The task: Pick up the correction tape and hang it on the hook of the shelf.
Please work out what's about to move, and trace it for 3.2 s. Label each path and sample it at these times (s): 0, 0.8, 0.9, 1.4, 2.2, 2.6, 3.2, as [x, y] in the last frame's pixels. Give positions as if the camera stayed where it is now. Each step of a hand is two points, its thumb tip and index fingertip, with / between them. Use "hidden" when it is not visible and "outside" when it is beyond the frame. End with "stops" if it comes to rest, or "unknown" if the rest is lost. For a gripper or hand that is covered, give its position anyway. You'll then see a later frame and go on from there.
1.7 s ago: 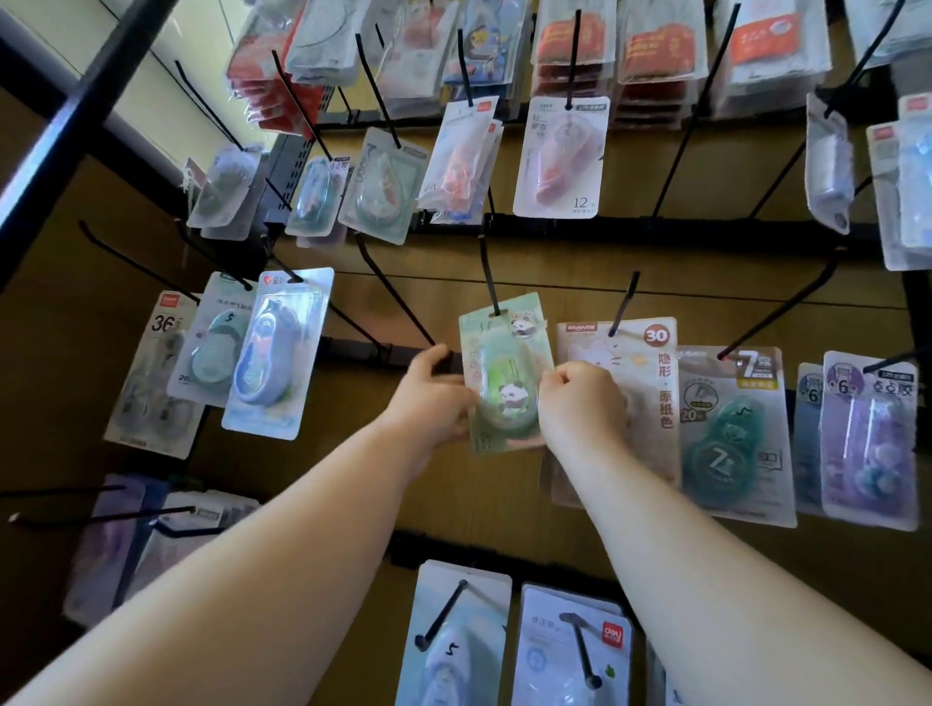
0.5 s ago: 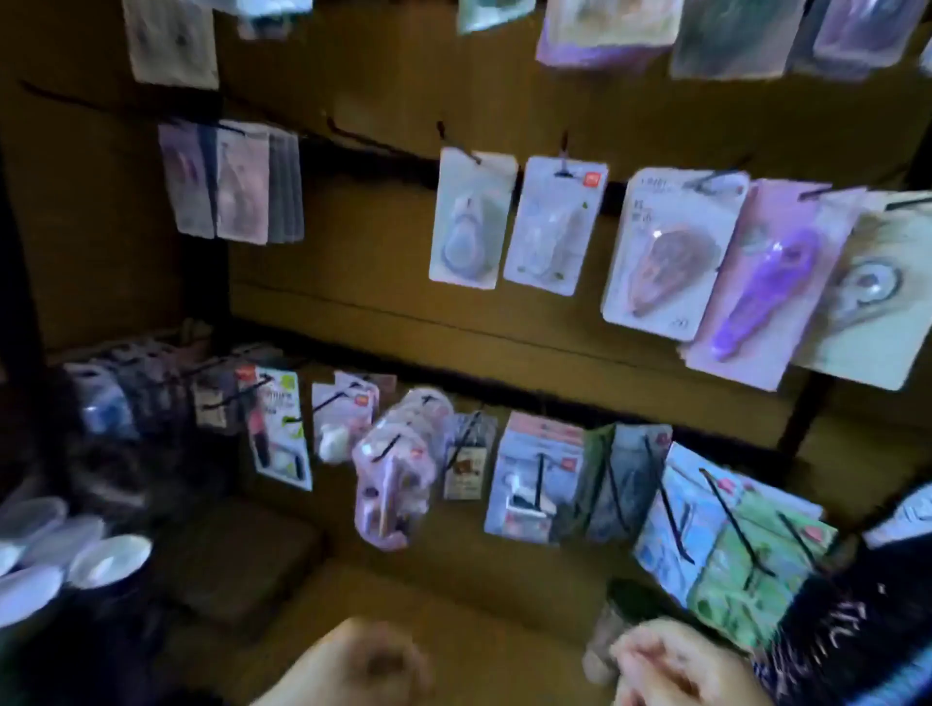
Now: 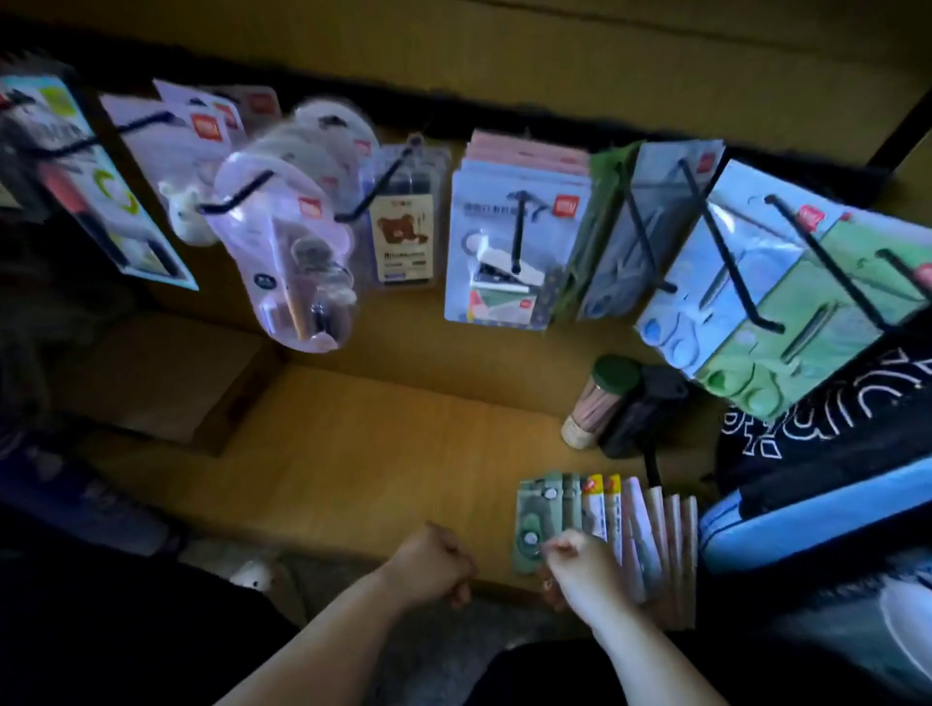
pair of green panda correction tape packs: [542, 521] [538, 515] [536, 514] [520, 512] [517, 493] [484, 516] [528, 316]
blue and yellow 30 correction tape pack: [594, 507] [594, 507] [594, 507] [537, 504] [553, 496] [550, 494] hidden
blue and yellow 30 correction tape pack: [615, 512] [615, 512] [615, 512] [551, 513] hidden hidden hidden
left hand: [468, 559]/[466, 580] [543, 531]/[531, 504] [543, 524]/[530, 505] [510, 503]/[502, 496] [494, 492]/[486, 476] [495, 543]/[478, 460] unknown
right hand: [544, 545]/[534, 551] [573, 542]/[593, 522] [570, 543]/[595, 517] [531, 501]/[541, 500] [522, 482]/[522, 478] [494, 499]/[492, 472] unknown

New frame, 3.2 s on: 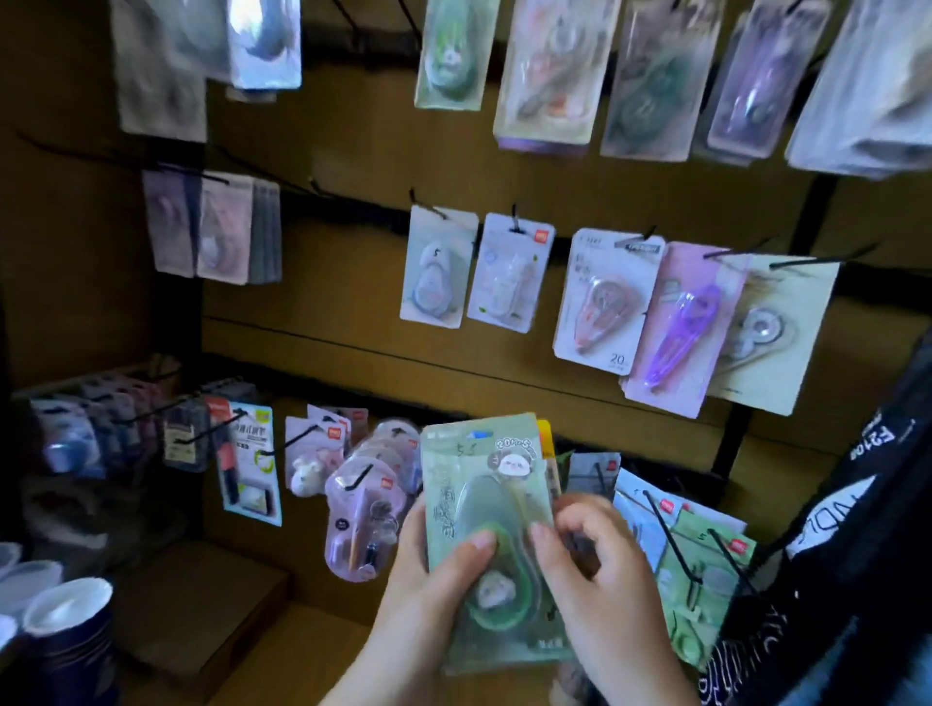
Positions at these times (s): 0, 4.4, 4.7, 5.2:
pair of green panda correction tape packs: [494, 546] [370, 114] [372, 89] outside
blue and yellow 30 correction tape pack: [549, 466] [304, 143] [320, 147] [353, 146]
left hand: [491, 543]/[457, 480] [349, 133]/[374, 126] [346, 92]/[359, 77] [354, 103]/[356, 95]
right hand: [524, 522]/[543, 542] [345, 55]/[374, 98] [387, 102]/[390, 101] outside

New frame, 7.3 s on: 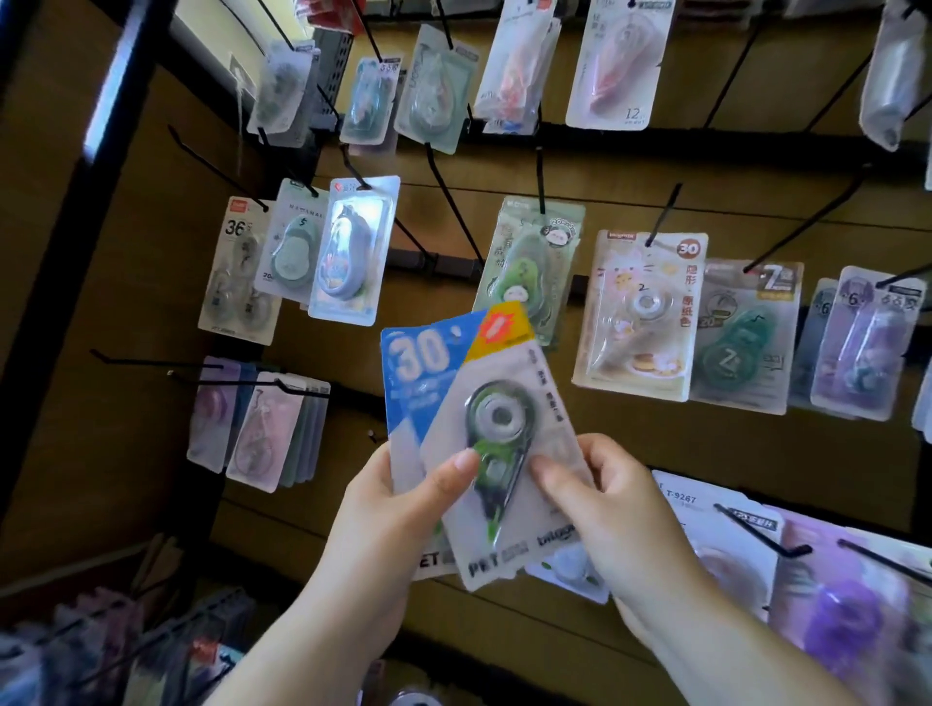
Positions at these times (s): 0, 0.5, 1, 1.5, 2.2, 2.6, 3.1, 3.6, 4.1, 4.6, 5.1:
blue and yellow 30 correction tape pack: [495, 441] [504, 285] [431, 204] [423, 199] [448, 257] [366, 280] [366, 280] [366, 280] [366, 280] hidden hidden
blue and yellow 30 correction tape pack: [408, 451] [390, 451] [315, 431] [302, 429] [293, 424] [323, 380] [460, 215] [456, 233] [455, 270] [439, 270] [439, 270]
left hand: [474, 461]/[473, 431] [396, 461]/[389, 434] [315, 447]/[321, 411] [302, 446]/[307, 412] [292, 435]/[290, 407] [328, 383]/[313, 364] [354, 424]/[360, 399] [387, 435]/[387, 418] [380, 446]/[385, 427] [370, 479]/[372, 454] outside
right hand: [526, 450]/[531, 466] [541, 288]/[547, 299] [470, 214]/[468, 217] [454, 210]/[460, 219] [485, 271]/[507, 251] [362, 351]/[361, 381] [507, 192]/[493, 213] [494, 208]/[489, 232] [486, 259]/[486, 280] [455, 271]/[474, 306] outside

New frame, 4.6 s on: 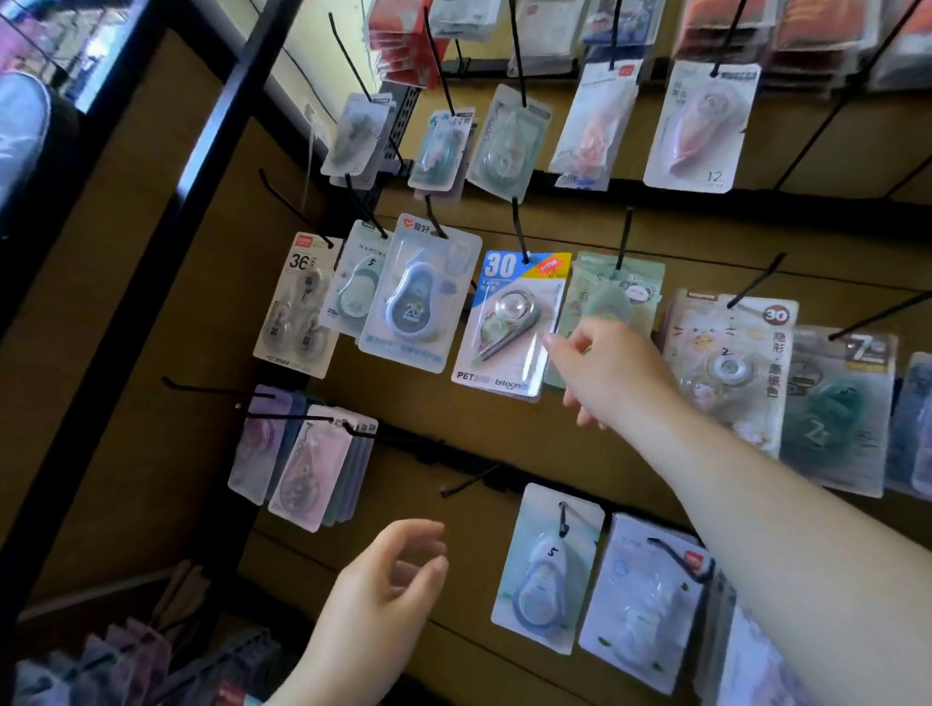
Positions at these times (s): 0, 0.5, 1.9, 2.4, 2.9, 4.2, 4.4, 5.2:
left hand: [442, 539]/[447, 513] outside outside outside outside outside outside outside
right hand: [541, 326]/[556, 362] outside unknown

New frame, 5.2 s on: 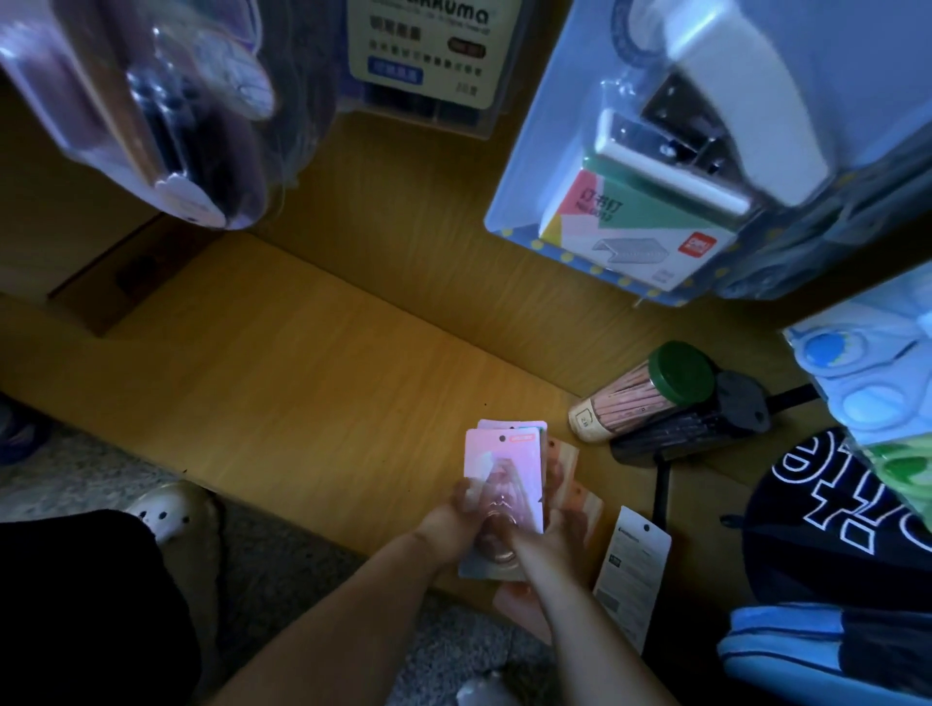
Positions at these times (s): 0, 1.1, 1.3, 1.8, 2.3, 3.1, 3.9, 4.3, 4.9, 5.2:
pink correction tape pack: [502, 499] [483, 610] hidden hidden hidden hidden hidden hidden hidden hidden
teal correction tape on pastel card: [518, 426] [362, 507] hidden hidden hidden hidden hidden hidden hidden hidden
left hand: [480, 497]/[478, 477] [438, 590]/[469, 568] unknown
right hand: [489, 509]/[538, 498] [436, 684]/[466, 585] unknown

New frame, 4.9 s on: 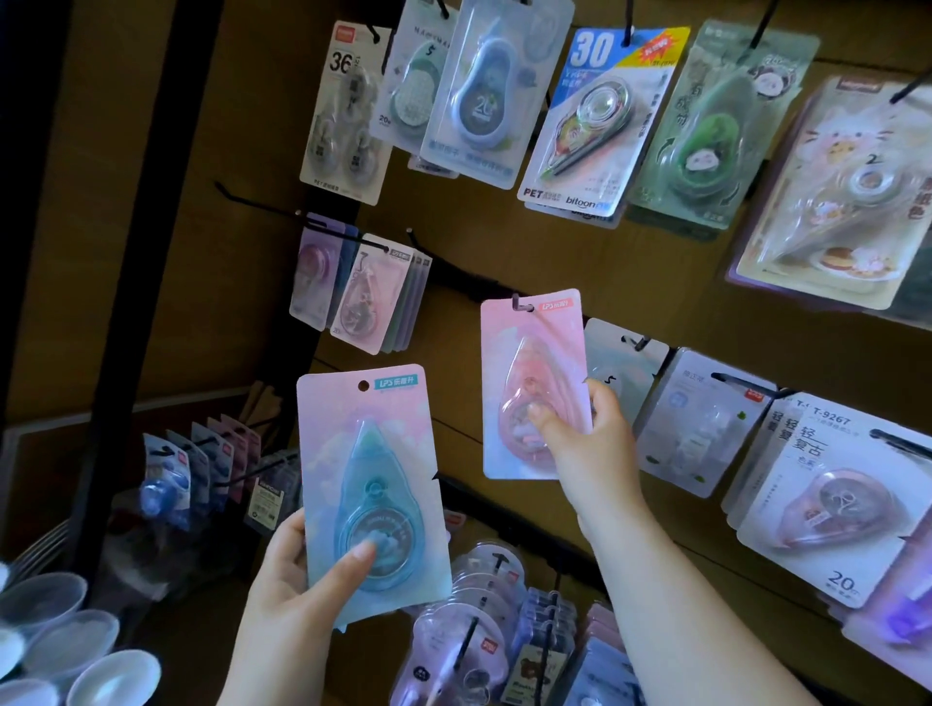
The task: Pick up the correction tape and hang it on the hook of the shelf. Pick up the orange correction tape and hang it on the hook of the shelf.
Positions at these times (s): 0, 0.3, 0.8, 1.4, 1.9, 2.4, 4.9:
teal correction tape on pastel card: [373, 495] [381, 475] [510, 413] [492, 401] [509, 388] [515, 379] hidden
left hand: [397, 524]/[359, 498] [386, 602]/[368, 479] [492, 455]/[457, 392] [462, 426]/[431, 371] [503, 430]/[460, 359] [463, 492]/[452, 443] outside
right hand: [534, 393]/[565, 368] [525, 412]/[570, 373] [557, 336]/[534, 363] [538, 318]/[525, 345] [545, 335]/[528, 349] [576, 472]/[576, 465] outside

